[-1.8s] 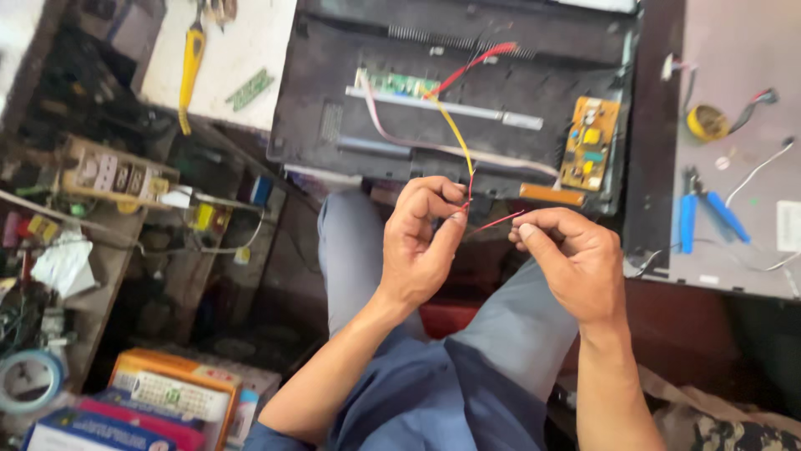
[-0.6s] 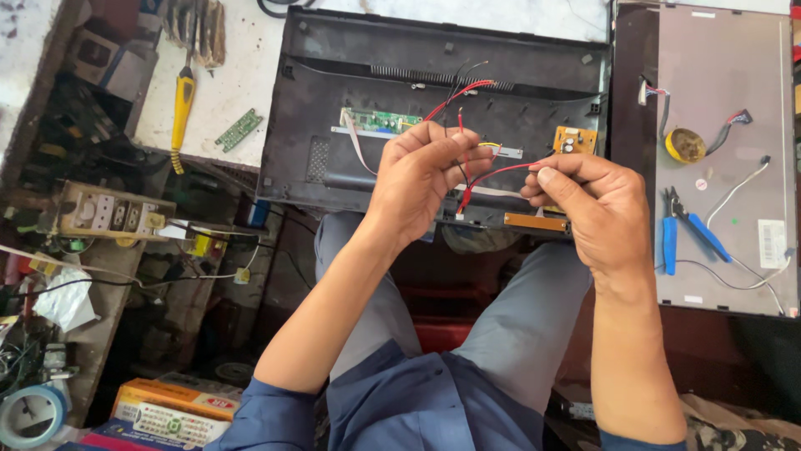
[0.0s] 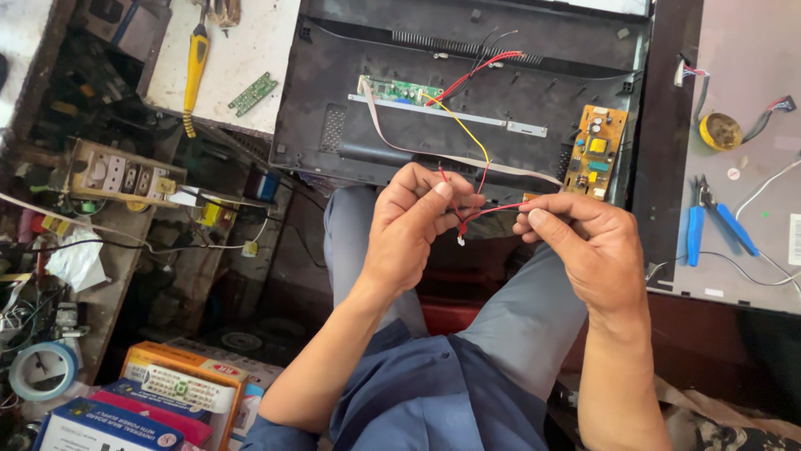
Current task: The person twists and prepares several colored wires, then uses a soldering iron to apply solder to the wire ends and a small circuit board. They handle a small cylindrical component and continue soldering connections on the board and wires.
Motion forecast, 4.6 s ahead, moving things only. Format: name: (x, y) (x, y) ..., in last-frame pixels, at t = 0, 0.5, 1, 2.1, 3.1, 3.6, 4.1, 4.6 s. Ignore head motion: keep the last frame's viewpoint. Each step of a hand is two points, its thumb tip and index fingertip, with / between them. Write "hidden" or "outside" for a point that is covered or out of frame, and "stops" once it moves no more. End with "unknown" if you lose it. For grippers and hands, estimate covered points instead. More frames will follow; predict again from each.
bundle of red, black and yellow wires: (478, 194) (498, 124) (510, 103) (481, 76) (480, 78) (484, 80) (490, 86) (489, 91)
left hand: (440, 187)/(444, 195) (491, 119)/(486, 122) (509, 92)/(504, 102) (475, 38)/(469, 39) (466, 40)/(467, 38) (482, 44)/(490, 42) (497, 56)/(503, 55) (499, 62)/(506, 59)
right hand: (539, 215)/(529, 207) (587, 115)/(569, 121) (537, 75)/(536, 55) (491, 51)/(497, 44) (487, 46)/(494, 42) (506, 61)/(500, 62) (516, 73)/(505, 75) (517, 77)/(504, 83)

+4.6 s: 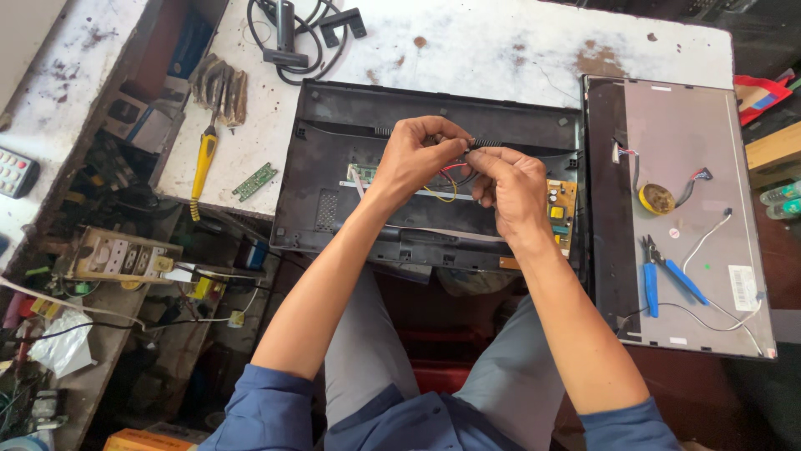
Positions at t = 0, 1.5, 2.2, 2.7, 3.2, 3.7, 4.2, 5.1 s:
bundle of red, black and yellow wires: (456, 165) (475, 187) (469, 188) (472, 191) (473, 193) (472, 192) (469, 187) (473, 179)
left hand: (461, 143)/(467, 140) (479, 194)/(477, 187) (476, 192)/(478, 184) (478, 196)/(480, 187) (478, 201)/(482, 191) (476, 202)/(478, 191) (474, 194)/(476, 185) (453, 180)/(472, 171)
right hand: (477, 154)/(467, 158) (501, 191)/(502, 199) (496, 197)/(497, 182) (511, 194)/(507, 192) (491, 202)/(492, 200) (497, 208)/(499, 192) (496, 202)/(496, 185) (526, 144)/(504, 163)

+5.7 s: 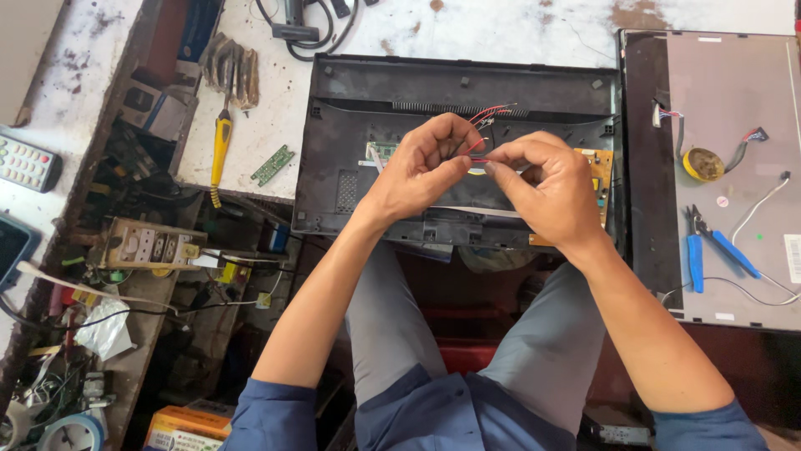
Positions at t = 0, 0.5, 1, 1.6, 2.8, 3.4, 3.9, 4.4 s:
bundle of red, black and yellow wires: (479, 153) (483, 153) (478, 154) (481, 148) (477, 144) (467, 144) (456, 143) (449, 149)
left hand: (466, 164)/(476, 145) (467, 175)/(479, 152) (462, 184)/(471, 132) (460, 170)/(459, 159) (446, 158)/(455, 149) (437, 152)/(449, 131) (422, 138)/(437, 136) (426, 125)/(430, 120)
right hand: (492, 168)/(491, 159) (505, 158)/(508, 148) (513, 146)/(514, 139) (517, 150)/(518, 140) (517, 135)/(515, 109) (543, 125)/(538, 136) (498, 101)/(502, 99) (463, 125)/(471, 134)

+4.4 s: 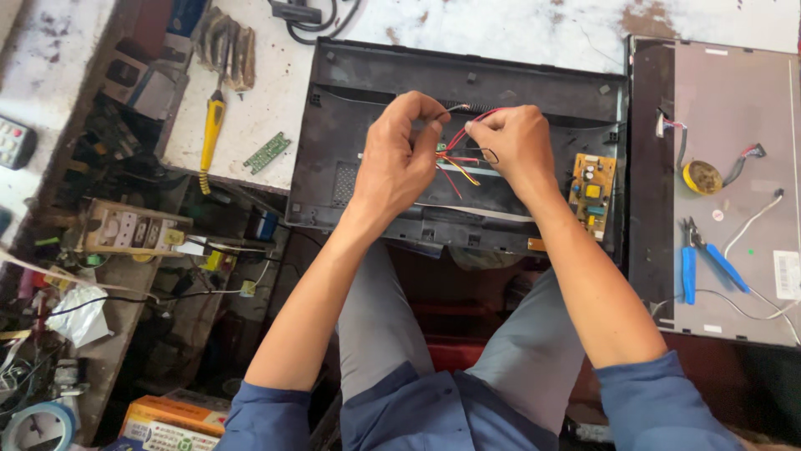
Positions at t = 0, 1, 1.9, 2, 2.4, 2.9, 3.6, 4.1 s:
bundle of red, black and yellow wires: (454, 148) (469, 147) (479, 147) (481, 149) (481, 150) (481, 157) (476, 160) (474, 164)
left hand: (435, 122)/(440, 116) (470, 123)/(476, 117) (476, 140)/(474, 138) (476, 144)/(474, 141) (477, 154)/(479, 144) (482, 164)/(486, 155) (483, 167)/(486, 164) (485, 171)/(487, 168)
right hand: (469, 123)/(476, 133) (489, 145)/(473, 152) (495, 152)/(497, 139) (502, 146)/(506, 130) (493, 145)/(496, 141) (501, 146)/(500, 161) (514, 173)/(504, 157) (514, 174)/(501, 161)

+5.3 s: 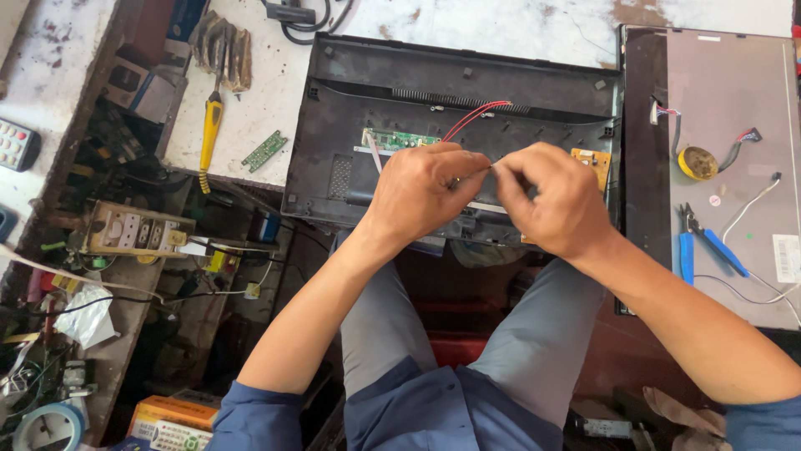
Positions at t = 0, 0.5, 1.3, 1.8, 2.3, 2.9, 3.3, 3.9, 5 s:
bundle of red, black and yellow wires: (469, 157) (472, 164) (471, 170) (471, 171) (471, 169) (476, 164) (482, 154) (478, 154) (472, 119)
left hand: (480, 174)/(485, 161) (483, 171)/(485, 162) (480, 175)/(484, 164) (481, 178)/(484, 168) (481, 175)/(482, 164) (487, 176)/(488, 131) (463, 152)/(477, 150) (483, 166)/(483, 159) (464, 96)/(457, 93)
right hand: (500, 174)/(505, 167) (508, 174)/(506, 154) (507, 180)/(504, 166) (511, 178)/(519, 159) (501, 180)/(502, 167) (514, 151)/(510, 171) (545, 105)/(521, 116) (520, 167)/(526, 170) (491, 91)/(490, 90)

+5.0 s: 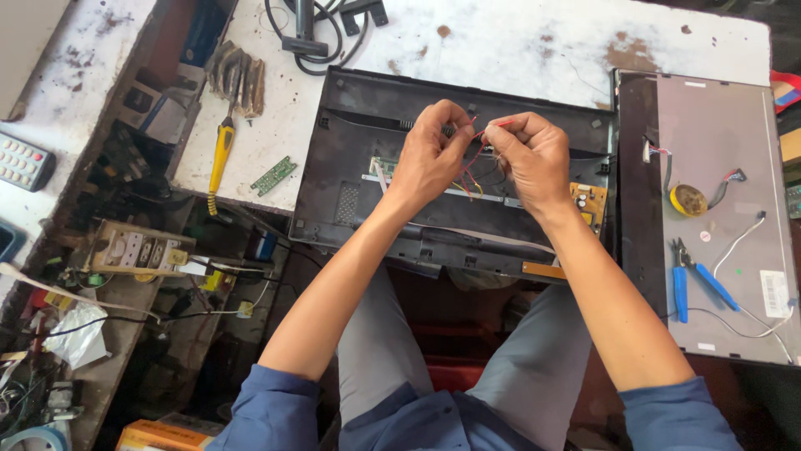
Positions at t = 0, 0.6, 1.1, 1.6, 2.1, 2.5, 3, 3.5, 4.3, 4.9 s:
bundle of red, black and yellow wires: (476, 153) (477, 158) (481, 166) (482, 171) (482, 171) (483, 171) (483, 183) (496, 186) (495, 189) (489, 192)
left hand: (468, 131)/(461, 128) (470, 127)/(467, 130) (475, 144)/(481, 141) (481, 151)/(485, 146) (482, 148)/(487, 149) (486, 159)/(487, 163) (492, 180)/(490, 183) (493, 190)/(497, 184) (493, 198)/(497, 194) (492, 198)/(497, 192)
right hand: (495, 128)/(493, 127) (505, 131)/(503, 134) (495, 152)/(493, 151) (498, 157)/(492, 158) (510, 157)/(499, 159) (516, 168)/(512, 155) (506, 185)/(505, 173) (521, 176)/(515, 193) (516, 189)/(510, 189) (520, 194)/(525, 183)

